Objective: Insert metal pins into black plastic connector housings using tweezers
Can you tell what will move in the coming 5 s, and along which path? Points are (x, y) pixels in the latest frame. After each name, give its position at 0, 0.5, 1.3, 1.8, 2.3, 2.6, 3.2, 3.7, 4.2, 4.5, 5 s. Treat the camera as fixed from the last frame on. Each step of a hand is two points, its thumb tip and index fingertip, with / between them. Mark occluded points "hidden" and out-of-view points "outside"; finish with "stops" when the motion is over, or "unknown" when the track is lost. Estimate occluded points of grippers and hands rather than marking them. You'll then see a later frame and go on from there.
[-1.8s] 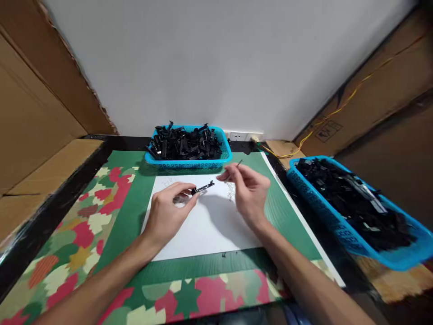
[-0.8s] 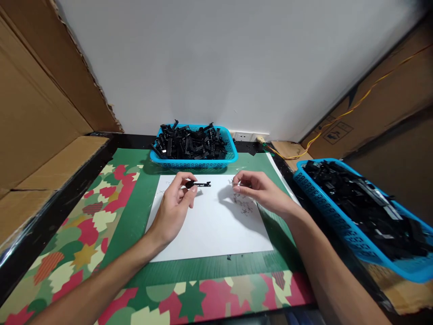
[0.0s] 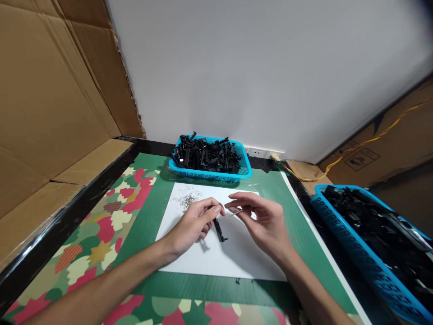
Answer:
black plastic connector housing: (218, 227) (218, 227) (194, 194) (182, 178) (183, 178) (185, 179) (182, 182) (186, 182) (186, 182) (187, 181) (190, 190)
thin metal tweezers: (237, 212) (232, 220) (253, 215) (204, 208) (203, 205) (203, 207) (207, 204) (206, 211) (207, 211) (207, 216) (206, 222)
left hand: (223, 205)/(222, 216) (223, 205)/(218, 216) (180, 173)/(180, 180) (181, 175)/(182, 179) (184, 176)/(184, 180) (184, 177)/(185, 180) (191, 180)/(192, 182) (193, 181)/(195, 183) (194, 180)/(194, 183) (193, 181)/(194, 183) (202, 190)/(203, 191)
right hand: (235, 208)/(229, 197) (235, 212)/(222, 215) (249, 216)/(248, 222) (200, 212)/(196, 211) (199, 211)/(197, 209) (201, 210)/(199, 213) (202, 209)/(204, 212) (204, 215)/(201, 213) (208, 213)/(203, 215) (206, 219)/(202, 221) (213, 221)/(210, 226)

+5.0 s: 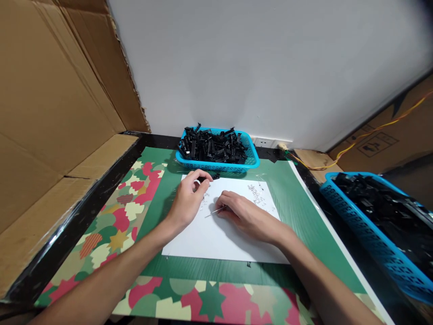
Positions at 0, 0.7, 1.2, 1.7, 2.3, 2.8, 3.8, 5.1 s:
black plastic connector housing: (199, 181) (216, 192) (214, 191) (217, 191) (218, 192) (218, 193) (219, 188) (222, 191)
thin metal tweezers: (216, 211) (231, 193) (232, 193) (237, 191) hidden hidden (254, 205) hidden
left hand: (211, 181)/(212, 181) (228, 191)/(227, 196) (230, 187)/(226, 195) (231, 189)/(227, 195) (231, 192)/(227, 196) (230, 192)/(228, 198) (224, 192)/(225, 195) (226, 192)/(227, 198)
right hand: (223, 210)/(220, 215) (231, 191)/(225, 193) (231, 192)/(229, 193) (226, 192)/(233, 194) (227, 192)/(237, 198) (225, 190)/(233, 197) (229, 193)/(227, 194) (229, 196)/(230, 205)

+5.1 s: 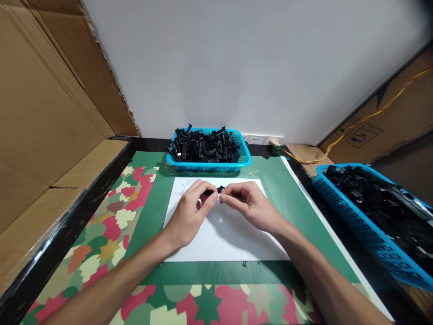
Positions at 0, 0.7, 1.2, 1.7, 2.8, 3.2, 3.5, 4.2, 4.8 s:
black plastic connector housing: (214, 191) (213, 197) (218, 201) (217, 203) (216, 202) (217, 202) (217, 202) (218, 201) (216, 198)
thin metal tweezers: hidden (243, 190) (243, 200) (244, 202) (240, 210) (249, 202) (248, 198) (244, 189) (249, 175)
left hand: (217, 192)/(219, 198) (217, 195)/(217, 196) (220, 206)/(224, 199) (220, 207)/(224, 199) (219, 205)/(224, 198) (219, 205)/(225, 199) (219, 206)/(225, 199) (219, 206)/(225, 200) (219, 202)/(223, 196)
right hand: (220, 197)/(222, 205) (233, 190)/(235, 198) (233, 194)/(230, 201) (232, 196)/(231, 204) (233, 197)/(234, 209) (244, 184)/(232, 186) (241, 183)/(234, 180) (230, 186)/(231, 191) (242, 176)/(239, 180)

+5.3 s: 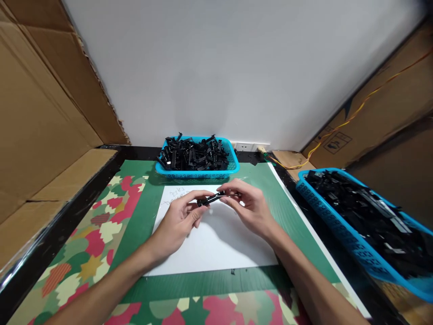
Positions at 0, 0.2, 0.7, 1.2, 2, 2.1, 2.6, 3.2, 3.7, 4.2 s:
black plastic connector housing: (211, 199) (213, 203) (407, 228) hidden hidden hidden hidden hidden hidden hidden
black plastic connector housing: hidden hidden hidden hidden (202, 147) (198, 170) (201, 197) (207, 199) (210, 203) (204, 201)
thin metal tweezers: hidden hidden hidden hidden (259, 201) (249, 199) (237, 197) (231, 206) (230, 209) (227, 209)
left hand: (209, 204)/(211, 192) (209, 205)/(213, 189) (189, 185)/(195, 185) (188, 162)/(188, 161) (195, 156)/(191, 156) (198, 174)/(193, 174) (201, 205)/(198, 201) (215, 211)/(218, 211) (218, 217)/(219, 220) (212, 213)/(218, 215)
right hand: (221, 196)/(218, 191) (225, 203)/(222, 201) (395, 217)/(396, 213) (354, 217)/(350, 213) (252, 203)/(251, 208) (245, 204)/(245, 208) (237, 203)/(240, 208) (223, 206)/(222, 210) (218, 214)/(219, 215) (217, 213)/(219, 217)

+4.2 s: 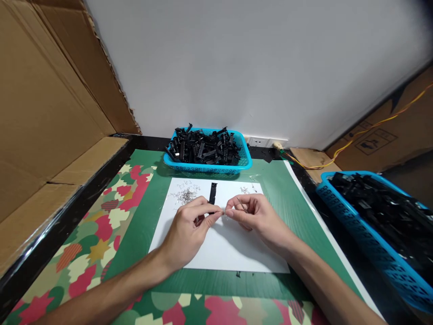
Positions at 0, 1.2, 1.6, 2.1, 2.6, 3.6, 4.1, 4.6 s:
black plastic connector housing: (212, 197) (215, 200) (215, 198) (218, 196) (220, 204) (225, 208) (229, 212) (227, 213)
thin metal tweezers: (237, 209) hidden (234, 235) (249, 228) (249, 233) (242, 239) (243, 235) hidden
left hand: (220, 211)/(226, 214) (225, 213)/(227, 219) (223, 211)/(228, 213) (217, 210)/(222, 218) (226, 224)/(212, 192) (220, 215)/(214, 203) (223, 220)/(219, 212) (218, 222)/(220, 215)
right hand: (225, 212)/(227, 216) (232, 209)/(228, 211) (232, 219)/(220, 209) (236, 212)/(231, 211) (231, 218)/(226, 219) (234, 221)/(221, 218) (241, 217)/(227, 212) (236, 216)/(226, 216)

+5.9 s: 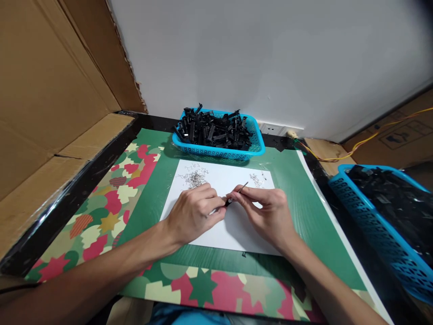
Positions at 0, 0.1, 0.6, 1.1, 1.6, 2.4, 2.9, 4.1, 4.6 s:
black plastic connector housing: (227, 201) (227, 202) (225, 200) (202, 178) (179, 157) (221, 175) (227, 179) (228, 188) (230, 195)
thin metal tweezers: (240, 189) (241, 190) (246, 185) (212, 163) (213, 167) (232, 184) (232, 188) (254, 183) (245, 192)
right hand: (235, 193)/(230, 202) (235, 194)/(229, 202) (239, 188)/(235, 194) (213, 166)/(211, 168) (212, 169)/(211, 173) (227, 183)/(223, 185) (229, 187)/(224, 189) (243, 182)/(242, 188) (242, 194)/(237, 198)

